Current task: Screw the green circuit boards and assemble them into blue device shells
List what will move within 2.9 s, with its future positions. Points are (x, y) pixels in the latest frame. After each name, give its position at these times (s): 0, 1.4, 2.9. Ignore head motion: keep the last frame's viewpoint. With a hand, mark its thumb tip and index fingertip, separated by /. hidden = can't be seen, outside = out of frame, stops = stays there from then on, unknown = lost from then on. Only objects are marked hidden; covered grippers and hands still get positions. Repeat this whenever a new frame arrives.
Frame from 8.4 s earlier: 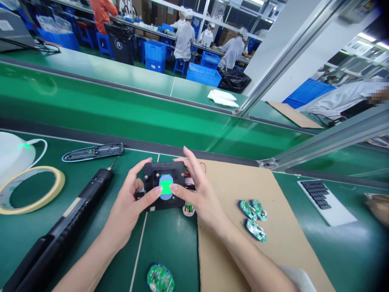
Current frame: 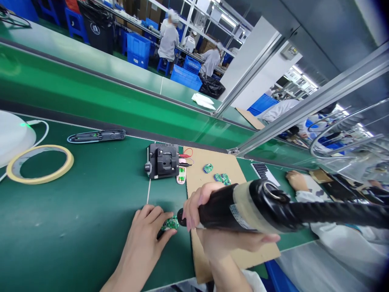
black electric screwdriver: (234, 208) (290, 195) (249, 221)
left hand: (172, 226)/(174, 216) (171, 224)/(172, 206) (170, 222)/(173, 211)
right hand: (295, 245)/(204, 205) (363, 230)/(274, 174) (326, 276)/(220, 199)

